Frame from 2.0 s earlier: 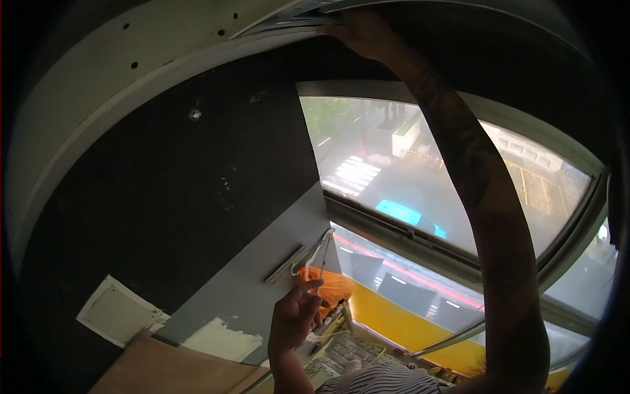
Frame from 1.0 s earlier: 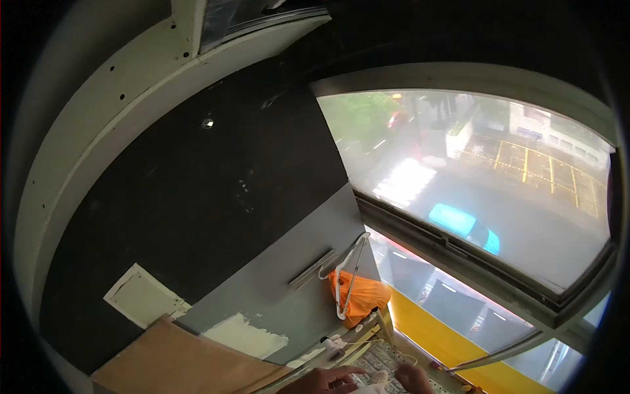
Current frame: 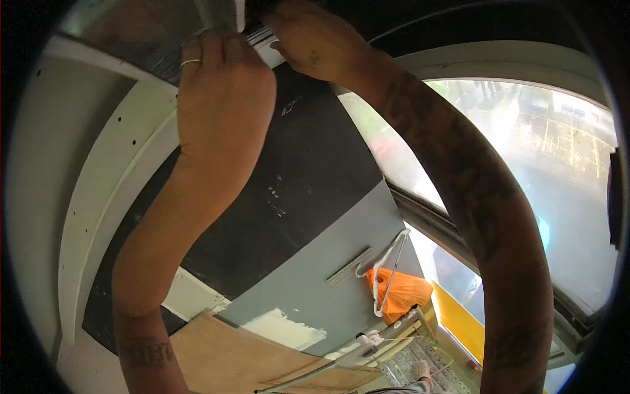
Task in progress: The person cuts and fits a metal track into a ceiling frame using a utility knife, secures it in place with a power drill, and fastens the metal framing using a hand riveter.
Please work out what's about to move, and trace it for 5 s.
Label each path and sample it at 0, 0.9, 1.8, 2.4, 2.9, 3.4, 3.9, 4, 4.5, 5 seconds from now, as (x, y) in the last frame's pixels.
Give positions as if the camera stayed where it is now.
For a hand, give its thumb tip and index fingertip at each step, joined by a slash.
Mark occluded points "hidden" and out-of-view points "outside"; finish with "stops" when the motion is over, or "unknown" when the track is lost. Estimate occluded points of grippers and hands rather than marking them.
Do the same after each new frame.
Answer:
silver metal track: (259, 37) (240, 41) (242, 37) (240, 34) (244, 47) (245, 44) (253, 42) (253, 38) hidden hidden
left hand: (240, 68)/(230, 55) (217, 54)/(215, 61) (214, 58)/(212, 63) (214, 51)/(209, 56) (319, 219)/(309, 177) outside/(340, 390) outside/(438, 383) outside/(442, 387) (423, 391)/(439, 383) (411, 367)/(424, 364)
right hand: (285, 35)/(272, 5) (261, 34)/(262, 29) (260, 35)/(271, 28) (256, 30)/(261, 21) (274, 38)/(268, 20) (331, 25)/outside (308, 5)/outside (305, 14)/(283, 3) (320, 37)/(295, 13) (419, 237)/(408, 227)

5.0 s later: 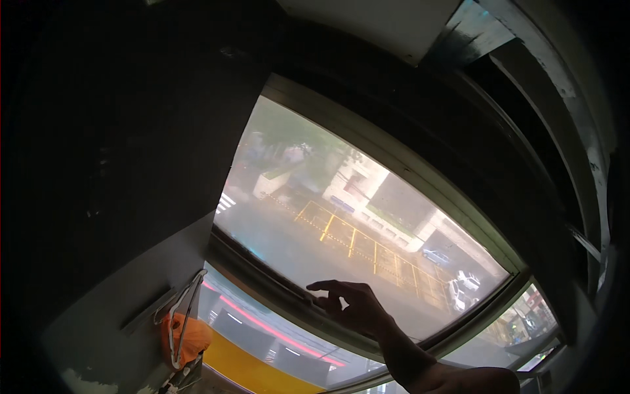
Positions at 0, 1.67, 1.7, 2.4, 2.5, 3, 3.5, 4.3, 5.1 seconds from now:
right hand: (320, 301)/(309, 290) outside outside outside outside unknown

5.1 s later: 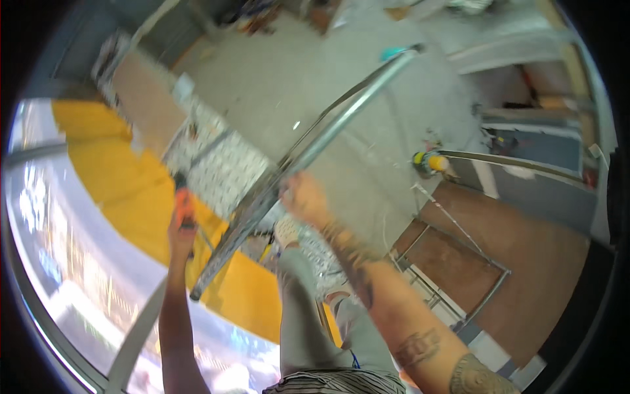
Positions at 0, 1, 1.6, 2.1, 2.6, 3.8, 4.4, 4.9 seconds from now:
orange and black cordless drill: (184, 210) (407, 267) (404, 264) (417, 282) (454, 338) outside outside outside
left hand: (191, 222)/(189, 204) (428, 302)/(434, 296) (405, 298)/(409, 291) (415, 315)/(416, 312) (456, 359)/(454, 354) outside outside outside
right hand: (283, 197)/(285, 185) (312, 359)/(311, 356) (350, 365)/(345, 360) outside unknown

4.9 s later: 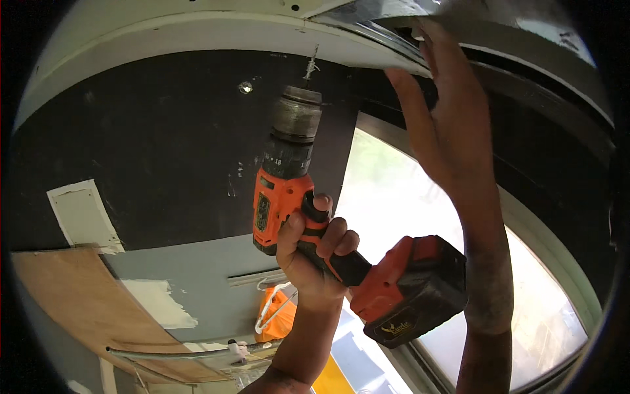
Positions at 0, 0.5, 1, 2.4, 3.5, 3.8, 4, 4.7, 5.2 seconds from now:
orange and black cordless drill: (315, 231) (326, 219) (328, 205) (332, 205) (353, 219) (351, 223) (354, 226) (336, 221) (346, 220)
silver metal track: (384, 37) (361, 32) (351, 33) (362, 35) (359, 31) (360, 31) (365, 30) stops
left hand: (290, 218)/(304, 186) (301, 205)/(317, 168) (310, 190)/(325, 156) (312, 192)/(326, 162) (319, 189)/(330, 187) (317, 186)/(328, 188) (321, 186)/(335, 191) (301, 190)/(315, 182) (309, 184)/(319, 184)
right hand: (389, 64)/(411, 27) (361, 30)/(388, 45) (371, 16)/(382, 41) (343, 41)/(371, 31) (358, 42)/(361, 14) (341, 40)/(363, 28) (346, 40)/(367, 31) (360, 40)/(367, 21) (362, 35)/(364, 25)

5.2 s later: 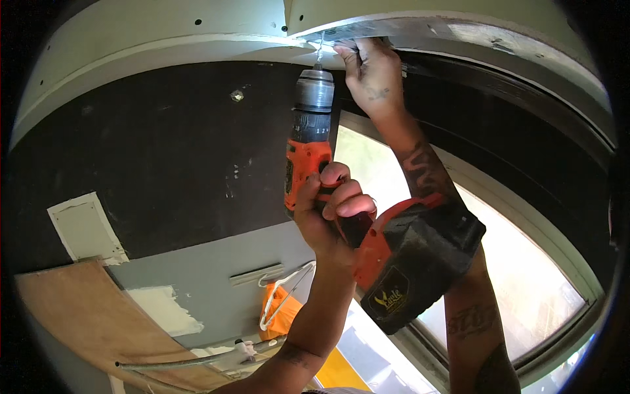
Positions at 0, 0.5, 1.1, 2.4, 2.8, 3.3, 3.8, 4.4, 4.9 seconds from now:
orange and black cordless drill: (340, 202) (344, 203) (343, 201) (269, 272) (156, 328) (139, 344) (163, 331) (158, 331) (148, 346)
silver metal track: (346, 45) (349, 49) (351, 48) (360, 54) (379, 61) (386, 56) (398, 51) (376, 52) (363, 51)
left hand: (308, 176)/(317, 175) (313, 177)/(321, 178) (314, 169)/(321, 168) (249, 251)/(265, 233) (143, 328)/(152, 299) (134, 355)/(138, 332) (157, 368)/(162, 351) (153, 367)/(156, 350) (163, 387)/(162, 370)
right hand: (343, 49)/(344, 41) (347, 52)/(347, 46) (350, 53)/(352, 45) (360, 79)/(368, 58) (418, 74)/(426, 57) (405, 71)/(406, 52) (405, 72)/(411, 56) (393, 55)/(398, 49) (385, 54)/(389, 47)

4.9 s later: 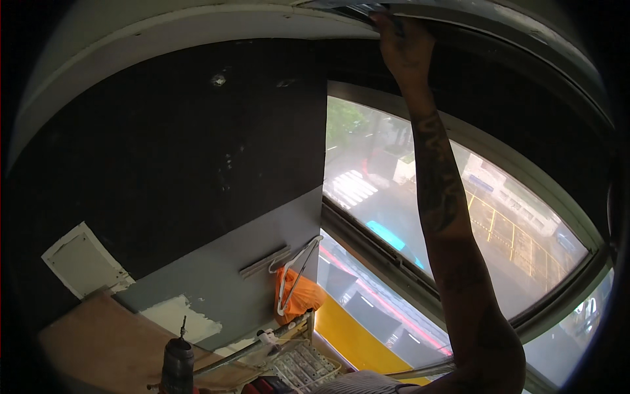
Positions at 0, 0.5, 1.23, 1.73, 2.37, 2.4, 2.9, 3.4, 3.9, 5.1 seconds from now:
orange and black cordless drill: (179, 372) outside hidden hidden outside outside outside outside outside outside
silver metal track: (356, 14) (353, 11) (384, 25) (384, 25) hidden hidden hidden hidden hidden hidden
left hand: outside/(201, 393) outside outside outside outside outside outside outside outside outside
right hand: (378, 16)/(381, 9) (383, 22)/(393, 5) (362, 282)/(364, 262) outside outside outside outside outside outside outside

